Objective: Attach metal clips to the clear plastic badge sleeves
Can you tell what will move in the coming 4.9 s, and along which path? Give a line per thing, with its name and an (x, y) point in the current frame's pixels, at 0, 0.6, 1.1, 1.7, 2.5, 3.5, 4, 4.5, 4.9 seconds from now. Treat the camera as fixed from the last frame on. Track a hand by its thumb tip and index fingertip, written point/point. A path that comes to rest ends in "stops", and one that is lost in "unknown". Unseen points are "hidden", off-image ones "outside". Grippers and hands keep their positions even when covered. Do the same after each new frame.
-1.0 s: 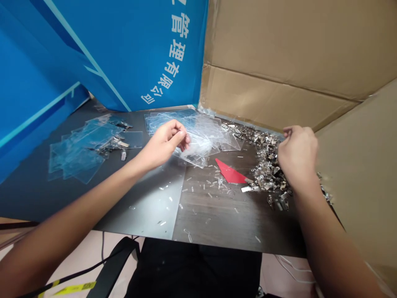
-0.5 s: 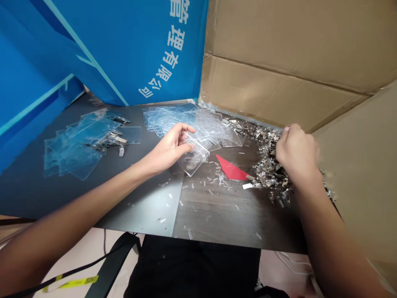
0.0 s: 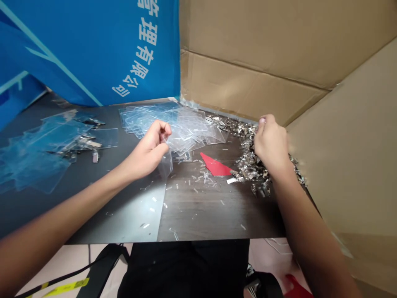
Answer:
clear plastic badge sleeve: (165, 161) (166, 157) (166, 160) (166, 161) (174, 175) (172, 176) (175, 173) (174, 166) (179, 167)
metal badge clip: hidden hidden (238, 141) (222, 140) (199, 156) (216, 141) (200, 154) (216, 157) (196, 162)
left hand: (167, 151)/(168, 137) (174, 150)/(171, 140) (181, 148)/(172, 140) (177, 144)/(183, 145) (196, 162)/(197, 165) (191, 160)/(196, 165) (195, 157)/(195, 160) (196, 152)/(190, 158) (194, 150)/(191, 151)
right hand: (264, 121)/(258, 122) (240, 117)/(234, 131) (241, 113)/(228, 133) (224, 128)/(217, 137) (198, 158)/(193, 156) (211, 140)/(216, 141) (202, 161)/(194, 151) (211, 141)/(207, 144) (192, 163)/(189, 166)

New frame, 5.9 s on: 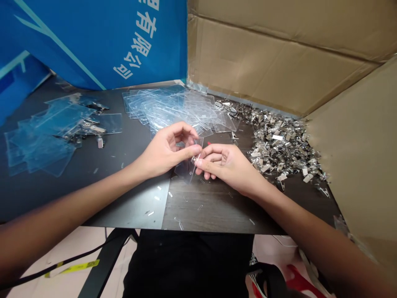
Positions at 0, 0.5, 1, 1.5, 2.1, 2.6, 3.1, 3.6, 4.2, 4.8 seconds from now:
clear plastic badge sleeve: (189, 159) (184, 156) (185, 151) (187, 151) (189, 152) (110, 91) hidden hidden hidden hidden
metal badge clip: (195, 159) (206, 155) (207, 155) (206, 156) (214, 152) (137, 104) hidden hidden hidden hidden
clear plastic badge sleeve: hidden hidden hidden hidden hidden hidden hidden hidden (170, 118) (189, 127)
metal badge clip: hidden hidden hidden hidden hidden hidden hidden hidden (260, 125) (271, 112)
left hand: (206, 151)/(196, 141) (201, 154)/(191, 129) (198, 157)/(188, 124) (197, 159)/(188, 125) (202, 152)/(196, 146) (118, 89)/(115, 75) (94, 104)/(45, 63) (164, 129)/(175, 128) (160, 106)/(165, 112) (183, 126)/(174, 120)
right hand: (187, 169)/(198, 164) (193, 163)/(198, 159) (192, 168)/(192, 159) (191, 169)/(190, 159) (201, 153)/(197, 155) (264, 127)/(262, 123) (269, 128)/(263, 125) (266, 126)/(260, 125) (260, 127)/(255, 127) (272, 113)/(271, 106)

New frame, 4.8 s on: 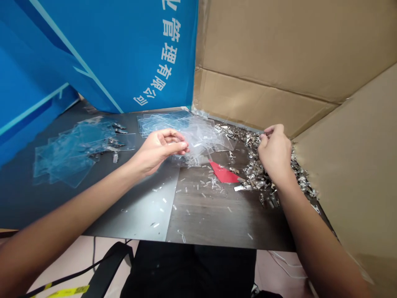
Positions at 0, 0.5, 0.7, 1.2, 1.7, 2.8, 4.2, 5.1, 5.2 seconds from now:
clear plastic badge sleeve: (195, 147) (201, 157) (200, 159) (199, 161) (196, 183) (191, 167) (191, 180) (194, 185) (195, 179)
metal badge clip: (263, 136) (244, 145) (247, 148) (248, 146) (227, 152) (222, 159) (212, 173) (212, 179) (216, 177)
left hand: (191, 147)/(183, 141) (196, 155)/(197, 150) (195, 157)/(197, 151) (196, 158)/(196, 154) (198, 168)/(196, 166) (199, 162)/(198, 161) (202, 175)/(201, 165) (201, 177)/(198, 180) (203, 177)/(206, 171)
right hand: (264, 137)/(263, 131) (241, 146)/(239, 143) (249, 149)/(243, 148) (238, 146)/(239, 144) (223, 154)/(222, 152) (218, 158)/(216, 159) (207, 177)/(202, 171) (207, 182)/(202, 182) (210, 181)/(207, 182)

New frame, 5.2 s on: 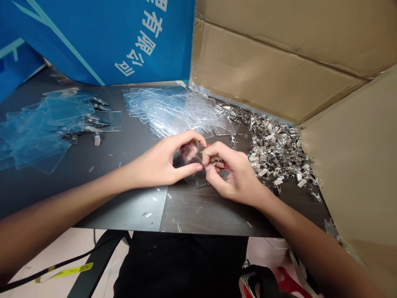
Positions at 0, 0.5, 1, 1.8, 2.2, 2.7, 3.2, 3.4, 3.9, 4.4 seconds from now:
clear plastic badge sleeve: (191, 166) (152, 127) hidden hidden hidden hidden hidden hidden hidden hidden
metal badge clip: (216, 165) (170, 107) (131, 102) (70, 93) stops
clear plastic badge sleeve: hidden hidden hidden (169, 118) (178, 123) (190, 143) (196, 146) (202, 155) (204, 175) (207, 179)
metal badge clip: hidden hidden hidden (229, 138) (216, 143) (215, 148) (224, 137) (210, 148) (208, 165) (205, 164)
left hand: (201, 164)/(204, 156) (166, 116)/(159, 115) unknown
right hand: (209, 169)/(206, 170) (226, 140)/(224, 135) (235, 138)/(232, 131) (224, 138)/(222, 135) (214, 142)/(223, 146) (220, 145)/(211, 146) (221, 135)/(223, 145) (208, 144)/(212, 155) (204, 157)/(215, 169) (202, 163)/(215, 173)

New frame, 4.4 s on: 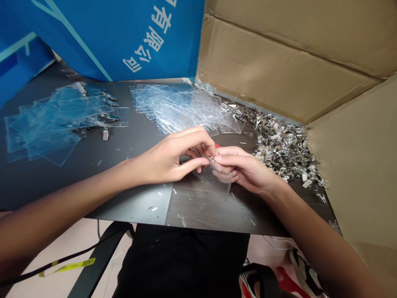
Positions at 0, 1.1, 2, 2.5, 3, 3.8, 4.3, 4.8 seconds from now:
clear plastic badge sleeve: (214, 175) (209, 165) (195, 166) (193, 164) (197, 156) (166, 121) (96, 86) hidden
metal badge clip: (212, 160) (218, 153) (212, 162) (212, 166) (211, 160) (191, 110) (96, 58) (90, 71)
left hand: (208, 161)/(212, 160) (210, 157)/(215, 160) (211, 162)/(208, 161) (207, 164)/(201, 145) (206, 163)/(200, 158) (182, 115)/(170, 114) (108, 66)/(87, 58) (133, 97)/(131, 91)
right hand: (209, 159)/(221, 170) (216, 160)/(214, 151) (201, 163)/(202, 152) (203, 169)/(198, 151) (208, 165)/(212, 162) (235, 145)/(231, 145) (238, 142)/(226, 139) (238, 139)/(225, 137)

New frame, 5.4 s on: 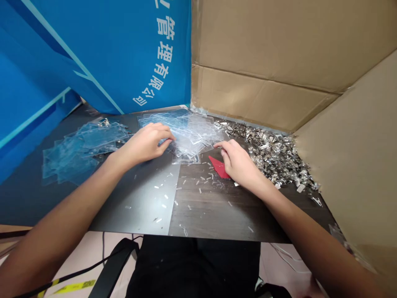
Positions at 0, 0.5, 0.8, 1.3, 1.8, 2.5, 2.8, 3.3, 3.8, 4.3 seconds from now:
clear plastic badge sleeve: hidden (186, 146) (192, 164) (192, 167) (190, 158) (192, 161) (195, 163) (195, 163) (197, 165) (196, 172)
metal badge clip: hidden (218, 151) (209, 157) (204, 175) (203, 168) (219, 174) (217, 162) (207, 163) (207, 167) (209, 174)
left hand: (173, 141)/(176, 144) (185, 139)/(182, 139) (193, 156)/(197, 147) (191, 169)/(207, 157) (197, 167)/(192, 138) (203, 157)/(199, 140) (201, 158)/(196, 151) (206, 159)/(191, 152) (208, 164)/(194, 154) (210, 174)/(188, 164)
right hand: (224, 153)/(212, 149) (219, 154)/(214, 143) (209, 159)/(208, 158) (196, 181)/(203, 185) (205, 170)/(200, 177) (204, 170)/(205, 175) (211, 160)/(203, 152) (206, 163)/(206, 174) (205, 169)/(202, 169) (199, 183)/(198, 158)

